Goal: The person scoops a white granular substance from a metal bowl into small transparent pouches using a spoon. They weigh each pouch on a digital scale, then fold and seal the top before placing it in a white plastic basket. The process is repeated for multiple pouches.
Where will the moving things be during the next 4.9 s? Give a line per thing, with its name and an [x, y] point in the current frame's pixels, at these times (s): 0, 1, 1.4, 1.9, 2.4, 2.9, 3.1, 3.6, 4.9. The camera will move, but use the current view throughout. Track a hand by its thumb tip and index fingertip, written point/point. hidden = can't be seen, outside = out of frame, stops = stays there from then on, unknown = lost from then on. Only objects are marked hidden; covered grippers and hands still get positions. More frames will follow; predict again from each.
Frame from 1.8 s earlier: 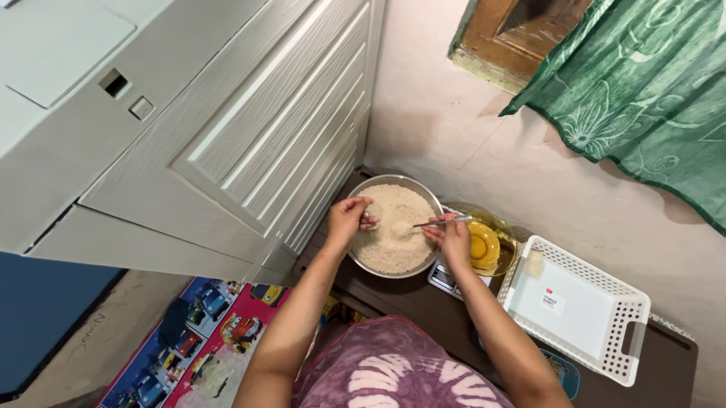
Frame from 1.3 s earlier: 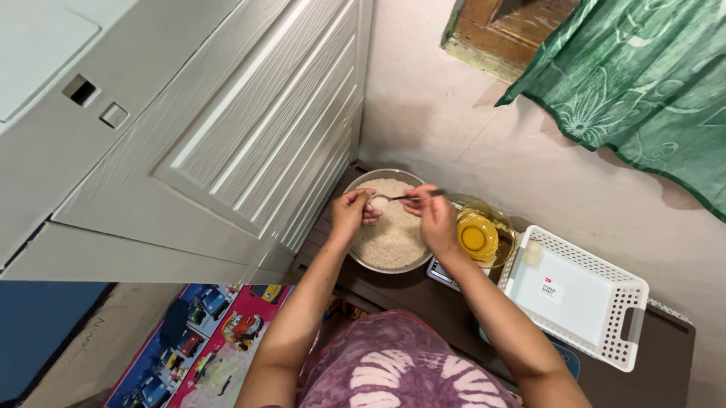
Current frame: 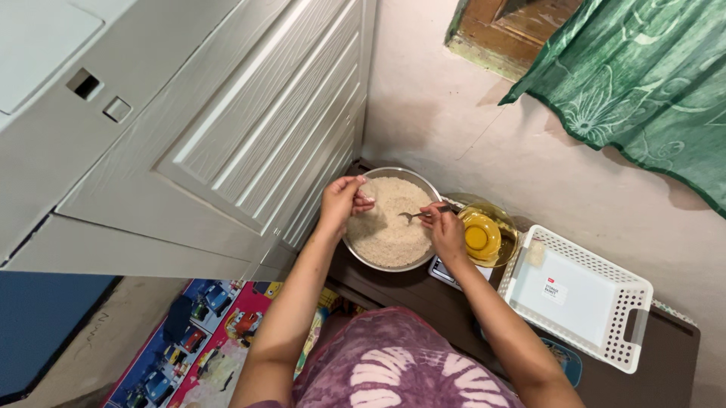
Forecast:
metal spoon: [428, 213] [417, 191] [448, 191] [524, 242] [534, 265] [526, 268] [531, 270] [531, 275] [534, 252]
small transparent pouch of white grains: [365, 196] [378, 202] [385, 200] [478, 227] [495, 246] [484, 253] [484, 256] [484, 256] [489, 235]
left hand: [360, 178]/[364, 183] [369, 188]/[376, 190] [383, 185]/[389, 188] [477, 207]/[483, 210] [488, 229]/[491, 231] [464, 235]/[464, 234] [457, 228]/[458, 228] [448, 229]/[452, 229] [482, 229]/[474, 229]
right hand: [433, 208]/[427, 210] [430, 184]/[419, 188] [462, 189]/[451, 193] [495, 223]/[501, 217] [510, 249]/[514, 250] [498, 259]/[506, 260] [506, 259]/[512, 259] [506, 263]/[512, 266] [505, 228]/[514, 226]

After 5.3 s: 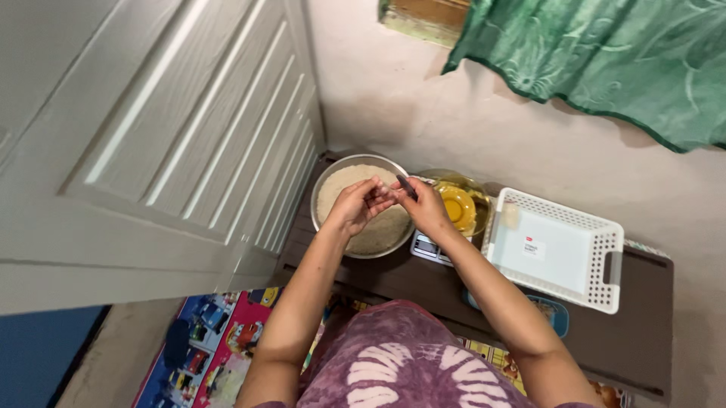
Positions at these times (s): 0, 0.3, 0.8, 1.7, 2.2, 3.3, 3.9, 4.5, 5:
metal spoon: [414, 197] [394, 195] [393, 197] [381, 182] [395, 187] [390, 172] [393, 181] [499, 201] [486, 232]
small transparent pouch of white grains: [385, 196] [347, 204] [336, 212] [350, 193] [342, 193] [348, 188] [359, 185] [456, 195] [453, 212]
left hand: [374, 178]/[378, 187] [343, 190]/[345, 194] [334, 194]/[334, 201] [345, 179]/[350, 181] [336, 179]/[342, 180] [344, 172]/[347, 175] [352, 170]/[353, 172] [445, 176]/[449, 176] [433, 202]/[437, 201]
right hand: [396, 193]/[396, 185] [396, 175]/[391, 182] [396, 192]/[392, 196] [390, 178]/[381, 183] [399, 182]/[395, 186] [393, 182]/[387, 183] [370, 180]/[377, 181] [473, 191]/[478, 194] [459, 222]/[465, 222]

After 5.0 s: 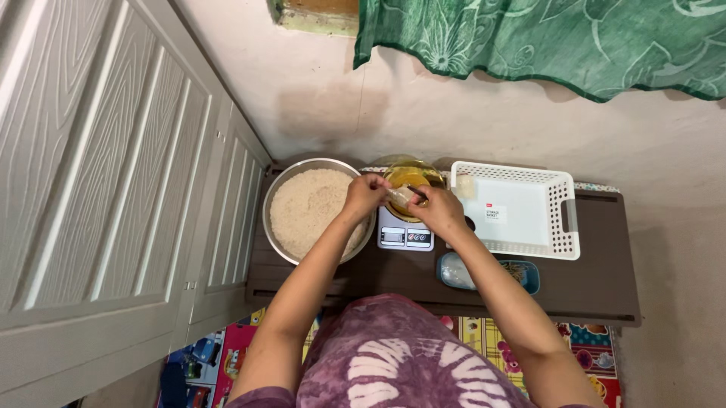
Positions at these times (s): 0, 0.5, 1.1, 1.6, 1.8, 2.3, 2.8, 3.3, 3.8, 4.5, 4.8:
metal spoon: [438, 207] [446, 206] [446, 209] [423, 205] [419, 206] [447, 188] [378, 179] [337, 193] [342, 188] [347, 167] [321, 176]
small transparent pouch of white grains: [399, 197] [393, 200] [393, 200] [393, 200] [381, 198] [404, 191] [334, 187] [306, 208] [296, 216] [290, 207] [293, 200]
left hand: [384, 190]/[388, 188] [357, 189]/[361, 186] [353, 192]/[358, 188] [342, 194]/[346, 191] [345, 195]/[349, 191] [369, 188]/[372, 187] [344, 192]/[335, 181] [303, 196]/[309, 201] [293, 197]/[300, 202] [285, 191]/[292, 194] [287, 186]/[294, 188]
right hand: [410, 205]/[417, 202] [412, 202]/[418, 197] [413, 204]/[419, 202] [385, 201]/[397, 196] [381, 206]/[396, 201] [412, 177]/[420, 173] [348, 178]/[358, 174] [319, 198]/[321, 194] [338, 172]/[340, 178] [362, 151]/[351, 161] [331, 163]/[325, 169]

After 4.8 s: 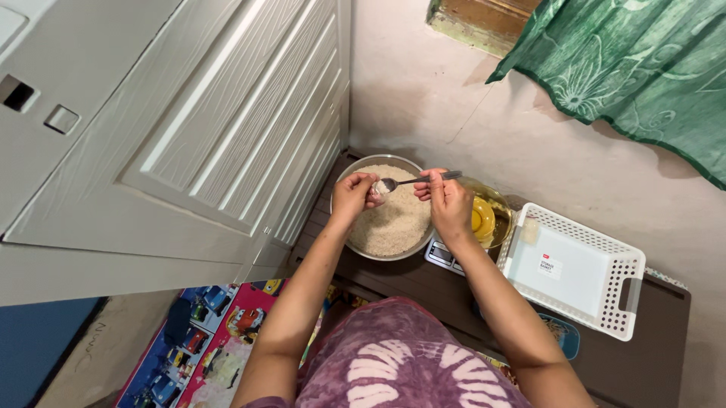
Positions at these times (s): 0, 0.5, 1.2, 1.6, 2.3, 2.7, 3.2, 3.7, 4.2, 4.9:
metal spoon: [417, 180] [416, 181] [435, 178] [431, 190] [435, 186] [501, 200] [547, 233] [534, 238] [546, 234] [464, 222]
small transparent pouch of white grains: [378, 192] [377, 191] [374, 190] [374, 190] [398, 191] [450, 197] [498, 224] [483, 228] stops
left hand: [372, 176]/[376, 181] [372, 174]/[373, 179] [368, 175]/[370, 179] [369, 172]/[370, 177] [387, 178]/[386, 181] [439, 182]/[438, 184] [483, 207]/[483, 205] [454, 207]/[455, 205] [437, 194]/[436, 195] [423, 196]/[420, 196]
right hand: [434, 172]/[422, 175] [432, 174]/[421, 176] [457, 171]/[440, 173] [410, 189]/[409, 186] [414, 186]/[421, 183] [470, 191]/[479, 192] [512, 214]/[520, 218] [493, 217]/[502, 218] [512, 205]/[519, 210] [478, 206]/[468, 206]

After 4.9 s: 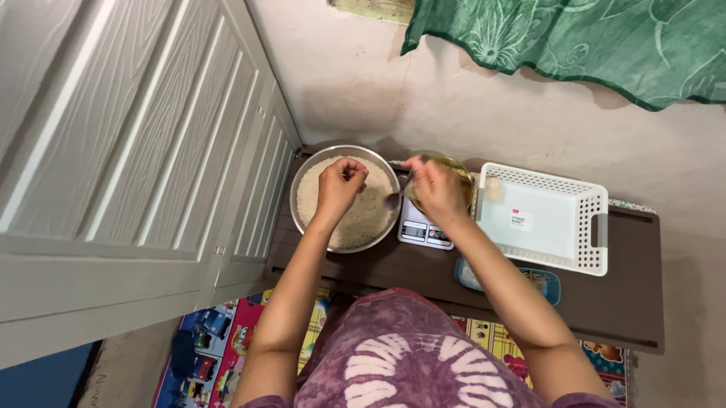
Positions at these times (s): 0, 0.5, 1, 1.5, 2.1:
metal spoon: [404, 186] [352, 215] stops
small transparent pouch of white grains: [427, 189] [427, 189] [417, 186] [437, 186] [419, 173]
left hand: [364, 171]/[363, 172] [346, 180]/[345, 181] [361, 181]/[359, 181] [401, 180]/[401, 178] [425, 190]/[414, 159]
right hand: [415, 167]/[407, 170] [354, 235]/[350, 227] [401, 184]/[417, 179] [445, 170]/[448, 172] [441, 168]/[453, 151]

